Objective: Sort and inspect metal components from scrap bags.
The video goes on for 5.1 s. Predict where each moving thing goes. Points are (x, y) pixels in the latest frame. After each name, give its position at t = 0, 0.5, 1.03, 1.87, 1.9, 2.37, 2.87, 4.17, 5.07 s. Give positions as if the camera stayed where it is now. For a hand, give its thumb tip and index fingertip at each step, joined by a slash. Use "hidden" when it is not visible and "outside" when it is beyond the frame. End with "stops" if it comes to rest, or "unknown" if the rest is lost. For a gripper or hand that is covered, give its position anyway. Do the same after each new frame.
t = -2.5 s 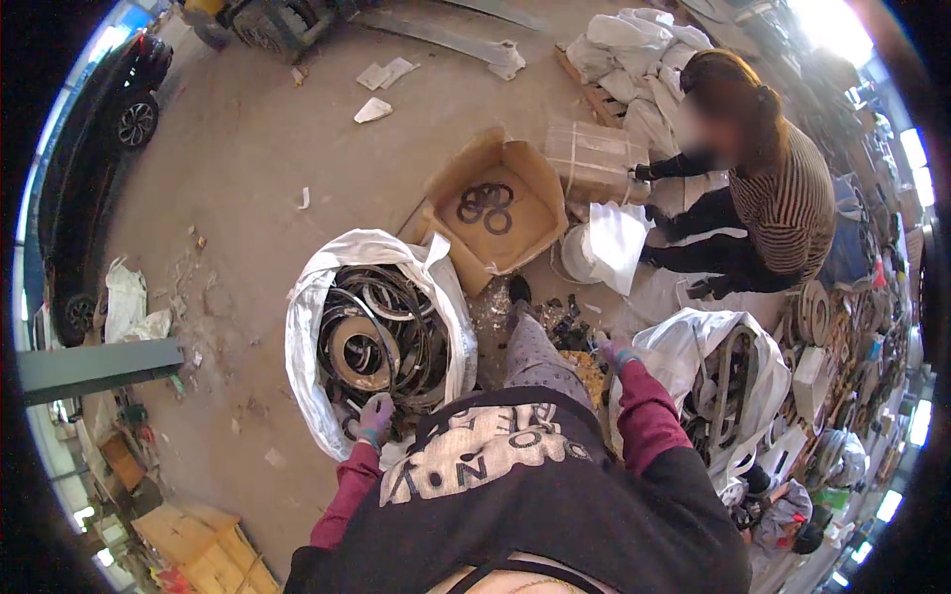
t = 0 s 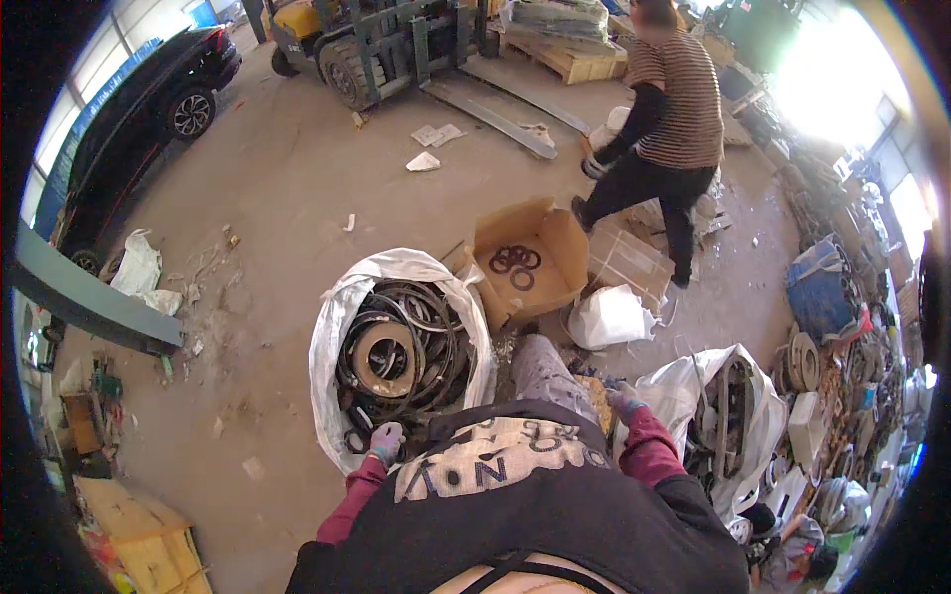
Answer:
small utility knife: hidden hidden hidden hidden hidden hidden hidden (573, 443) (581, 472)
left hand: (400, 422)/(403, 428) (378, 451)/(379, 454) (416, 414)/(414, 417) (517, 442)/(510, 441) (517, 445)/(510, 445) (492, 419)/(487, 419) (489, 439)/(481, 444) (553, 420)/(553, 413) (556, 441)/(557, 439)
right hand: (614, 391)/(611, 395) (618, 464)/(614, 463) (647, 493)/(644, 496) (674, 503)/(662, 507) (675, 502)/(663, 506) (639, 518)/(633, 527) (653, 506)/(661, 491) (584, 444)/(587, 440) (591, 480)/(595, 474)

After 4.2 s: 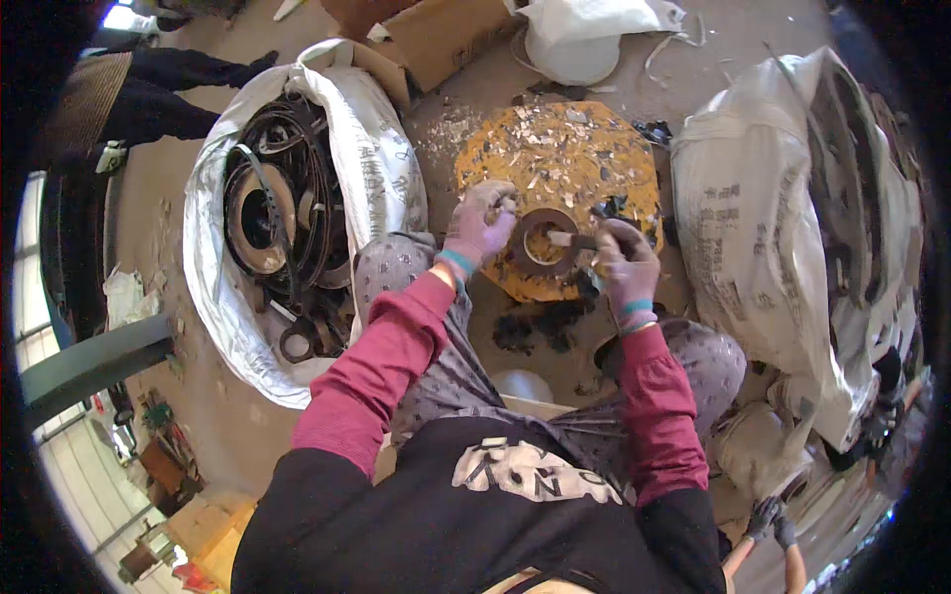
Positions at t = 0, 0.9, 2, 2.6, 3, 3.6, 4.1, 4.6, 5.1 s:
thin dark brown ring: (545, 241) (544, 233) outside hidden hidden hidden hidden hidden hidden
small utility knife: (576, 241) (618, 302) (619, 293) (636, 314) (636, 310) (655, 317) (642, 301) (576, 309) (590, 286)
left hand: (506, 200)/(504, 184) (535, 244)/(538, 239) (529, 150)/(524, 105) (564, 277)/(565, 252) (582, 291)/(584, 289) (601, 204)/(606, 188) (554, 347)/(577, 322) (575, 288)/(586, 289) (587, 273)/(598, 289)
right hand: (602, 237)/(607, 226) (644, 317)/(651, 303) (648, 310)/(650, 296) (646, 317)/(649, 297) (647, 321)/(650, 300) (663, 327)/(664, 305) (648, 317)/(651, 302) (583, 332)/(585, 301) (577, 311)/(591, 276)

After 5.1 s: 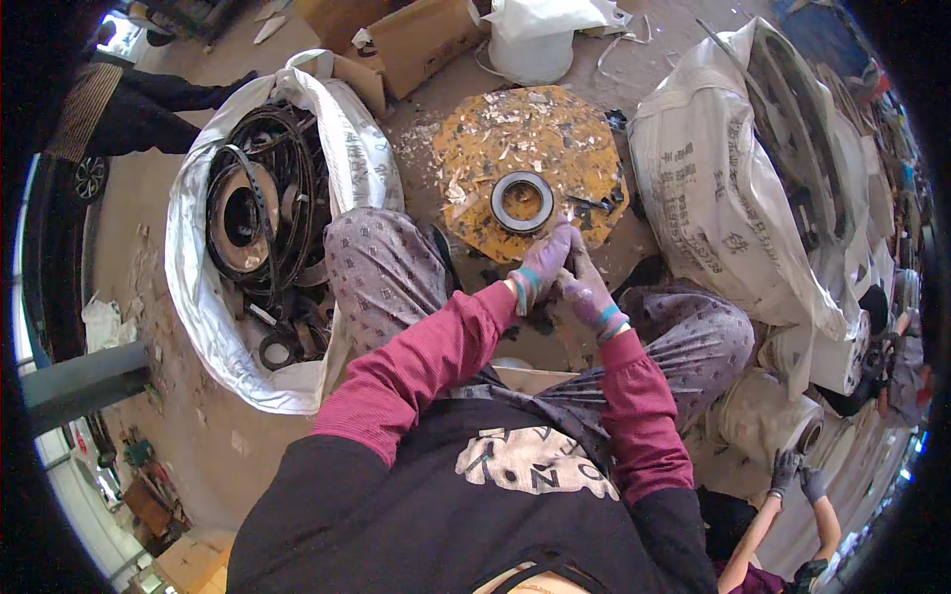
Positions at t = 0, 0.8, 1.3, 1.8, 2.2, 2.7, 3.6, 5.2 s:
silver metal bearing ring: (522, 202) (541, 214) stops
small utility knife: (569, 238) (592, 240) (581, 207) (573, 200) (580, 218) (575, 224) (579, 197) (577, 222)
left hand: (564, 222)/(577, 241) (528, 244)/(534, 226) (539, 248)/(548, 232) (543, 239)/(550, 233) (544, 241)/(549, 234) (548, 239)/(551, 236) (539, 249)/(561, 185) (565, 232)/(542, 183)
right hand: (559, 264)/(569, 231) (596, 251)/(602, 230) (589, 230)/(584, 208) (584, 222)/(581, 201) (585, 229)/(586, 219) (576, 233)/(583, 231) (583, 217)/(588, 214) (577, 230)/(588, 229)

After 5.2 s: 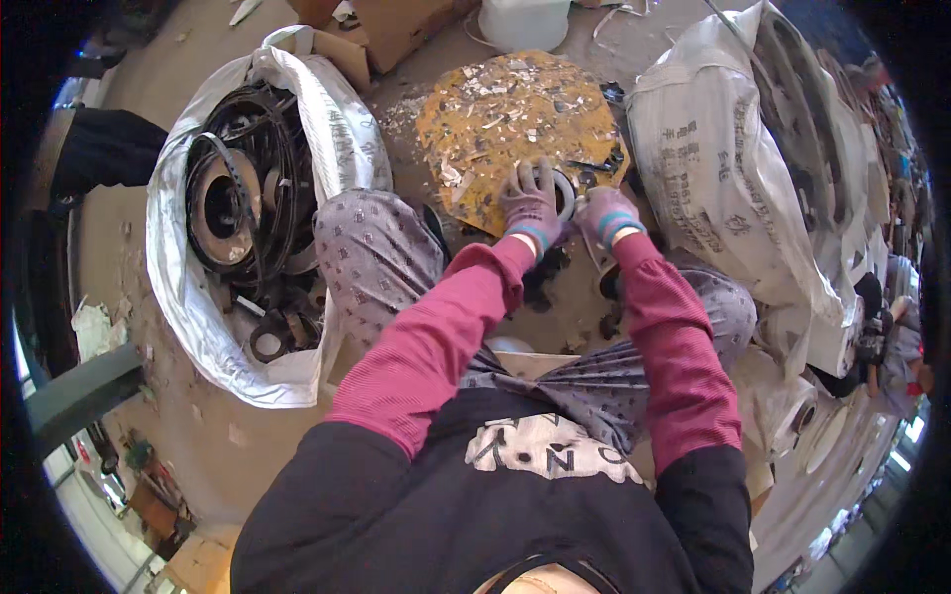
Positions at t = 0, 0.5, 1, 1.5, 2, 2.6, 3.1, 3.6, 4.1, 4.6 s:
small utility knife: (581, 200) (584, 181) (583, 192) (581, 204) (581, 200) (579, 174) (579, 229) (578, 201) (579, 200) (578, 211)
left hand: (568, 211)/(544, 159) (550, 233)/(547, 162) (558, 228)/(558, 159) (572, 212)/(546, 153) (549, 227)/(551, 165) (553, 237)/(554, 163) (559, 237)/(551, 171) (543, 228)/(543, 162) (546, 225)/(541, 160) (546, 219)/(541, 160)
right hand: (581, 210)/(592, 208) (581, 192)/(590, 187) (577, 186)/(585, 181) (580, 206)/(591, 206) (577, 201)/(588, 201) (578, 190)/(590, 184) (575, 231)/(585, 229) (573, 205)/(587, 202) (578, 202)/(592, 201) (574, 211)/(587, 216)

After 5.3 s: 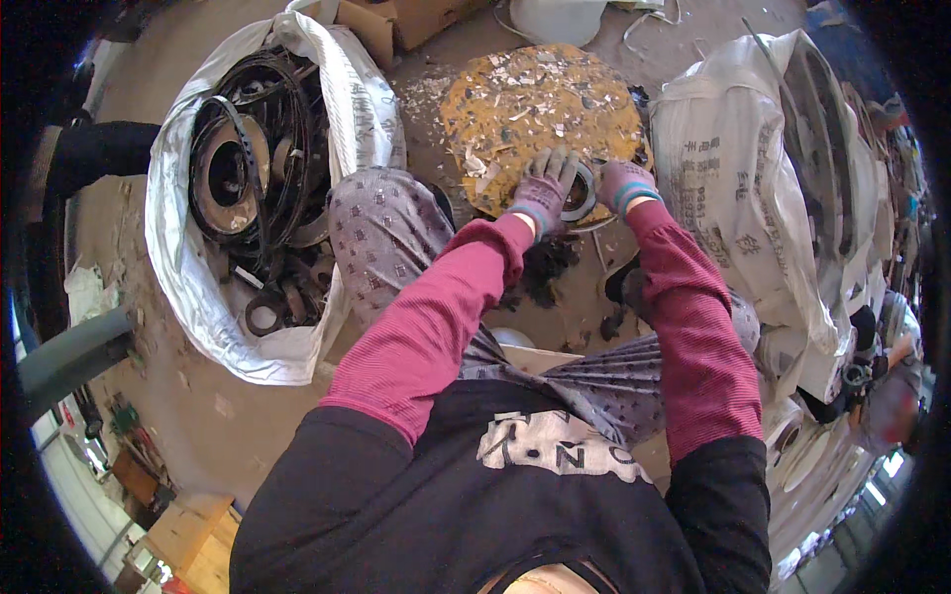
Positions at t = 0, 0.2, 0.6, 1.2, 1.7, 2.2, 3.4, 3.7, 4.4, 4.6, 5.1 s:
silver metal bearing ring: (571, 192) (570, 191) (574, 190) (572, 192) (558, 174) (677, 218) hidden hidden hidden hidden hidden
small utility knife: (597, 171) (601, 182) (599, 203) (648, 201) (600, 193) hidden hidden hidden hidden hidden hidden
left hand: (569, 220)/(573, 154) (566, 215)/(567, 153) (561, 216)/(568, 153) (575, 219)/(578, 162) (565, 209)/(563, 188) (634, 274)/(653, 221) (526, 269)/(532, 249) (516, 285)/(519, 269) (502, 273)/(501, 263) (513, 273)/(514, 263) (517, 272)/(518, 261)
right hand: (606, 187)/(610, 182) (602, 200)/(609, 198) (593, 207)/(608, 212) (644, 210)/(645, 209) (597, 207)/(615, 184) (675, 247)/(667, 225) (671, 378)/(676, 374) (577, 361)/(590, 358) (581, 375)/(588, 369) stops

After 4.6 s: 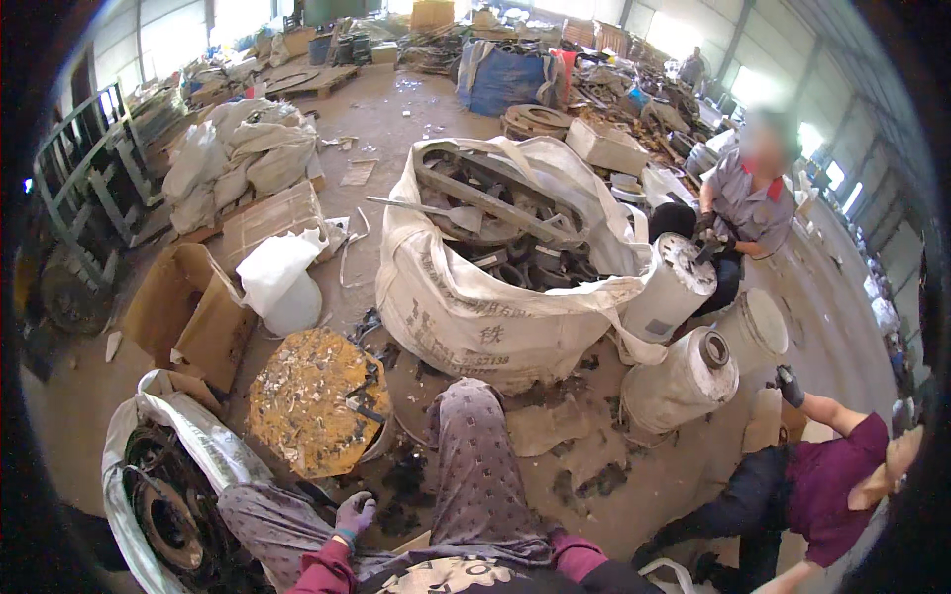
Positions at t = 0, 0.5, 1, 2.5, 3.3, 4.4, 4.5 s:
right hand: (519, 516)/(528, 508) (523, 516)/(531, 511) (528, 515)/(532, 509) (522, 521)/(525, 511) (536, 527)/(537, 520) (520, 510)/(517, 510) (513, 522)/(517, 516)

